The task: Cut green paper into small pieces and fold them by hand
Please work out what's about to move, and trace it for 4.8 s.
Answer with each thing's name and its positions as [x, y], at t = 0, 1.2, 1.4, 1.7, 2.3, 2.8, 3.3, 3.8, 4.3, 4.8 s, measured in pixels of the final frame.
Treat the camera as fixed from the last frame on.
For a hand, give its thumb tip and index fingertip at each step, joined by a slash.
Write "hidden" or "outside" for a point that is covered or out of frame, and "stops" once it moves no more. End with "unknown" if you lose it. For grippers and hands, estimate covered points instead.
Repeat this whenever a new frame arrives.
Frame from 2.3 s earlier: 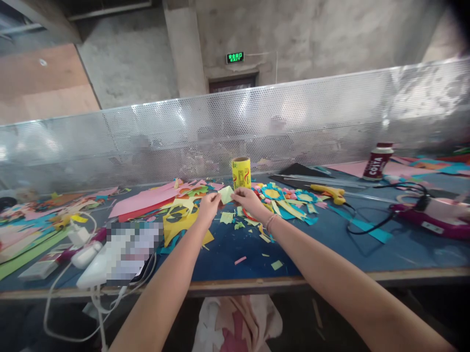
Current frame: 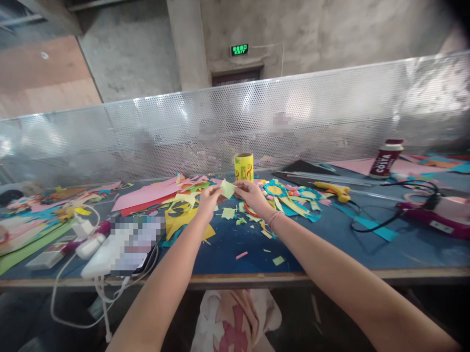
left hand: [224, 188]/[223, 188] [222, 195]/[224, 190] [226, 191]/[224, 190] [232, 193]/[229, 192] [223, 189]/[220, 189] [220, 186]/[220, 187] [224, 190]/[225, 188] [226, 191]/[222, 186] stops
right hand: [233, 189]/[233, 186] [236, 192]/[232, 191] [235, 192]/[231, 192] [232, 192]/[231, 192] [243, 185]/[241, 185] [235, 191]/[227, 184] [234, 191]/[228, 185] [234, 192]/[229, 189] [232, 197]/[227, 191] [235, 193]/[229, 192]

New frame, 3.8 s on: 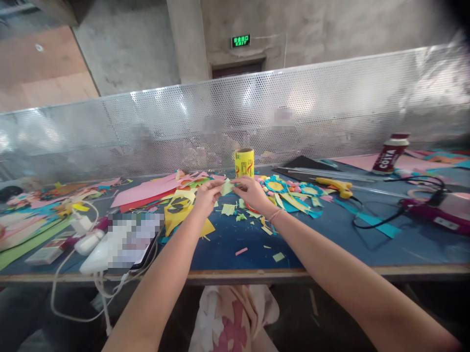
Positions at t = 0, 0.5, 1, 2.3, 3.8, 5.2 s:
right hand: [234, 188]/[229, 185] [232, 193]/[227, 187] [235, 189]/[229, 188] [233, 184]/[234, 185] [236, 178]/[233, 177] [230, 185]/[230, 182]

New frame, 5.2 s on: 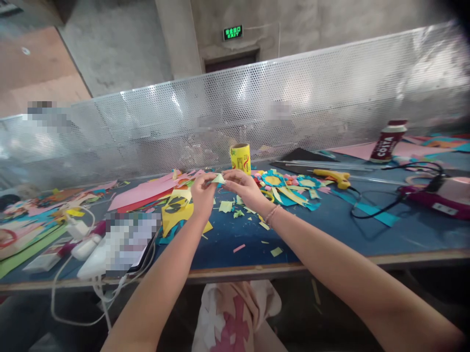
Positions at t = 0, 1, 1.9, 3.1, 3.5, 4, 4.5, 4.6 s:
small light green paper square: [219, 179] [223, 178] [223, 179] [225, 183] stops
left hand: [218, 179]/[217, 178] [221, 182]/[221, 179] [223, 180]/[222, 180] [227, 183]/[221, 181] [227, 182]/[224, 182] stops
right hand: [225, 182]/[224, 179] [224, 181]/[226, 180] [224, 180]/[228, 182] [226, 182]/[226, 183] [226, 182]/[229, 184] [228, 180]/[231, 186] [223, 187]/[229, 188] [224, 188]/[230, 189]

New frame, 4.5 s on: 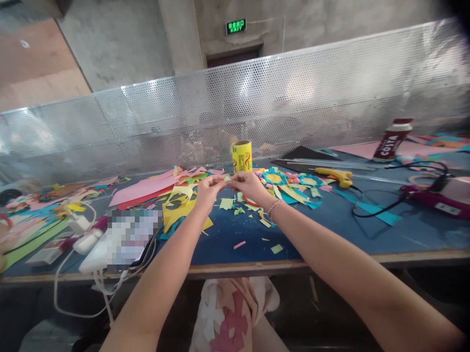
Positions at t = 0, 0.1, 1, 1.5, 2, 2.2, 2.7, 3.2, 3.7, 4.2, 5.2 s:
right hand: [225, 183]/[230, 185] [225, 184]/[231, 186] [230, 180]/[223, 179] [231, 182]/[221, 181] [232, 184]/[222, 186] [231, 186]/[223, 188] [225, 180]/[230, 186] [227, 185]/[231, 187] [228, 184]/[227, 181] [230, 178]/[232, 180] [230, 173]/[232, 174]

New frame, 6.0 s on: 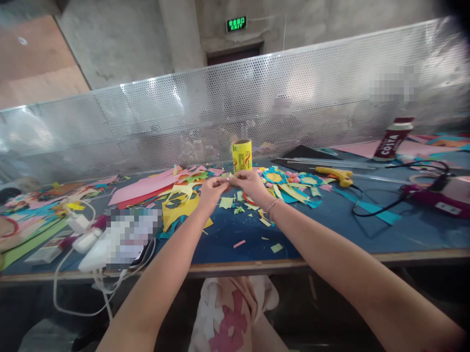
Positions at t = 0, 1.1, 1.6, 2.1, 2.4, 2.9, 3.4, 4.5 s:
small light green paper square: [227, 179] [221, 178] [214, 175] [207, 173] stops
red-handled scissors: hidden [250, 196] [249, 192] [236, 187] [234, 188] [236, 189] [236, 191] hidden
left hand: [230, 183]/[229, 182] [223, 178]/[221, 178] [214, 173]/[213, 179] [208, 171]/[206, 181] [209, 171]/[208, 178] stops
right hand: [227, 178]/[232, 183] [246, 191]/[252, 190] [244, 189]/[252, 194] [225, 185]/[227, 184] [224, 187]/[230, 191] [225, 189]/[227, 191] [224, 190]/[224, 190] unknown

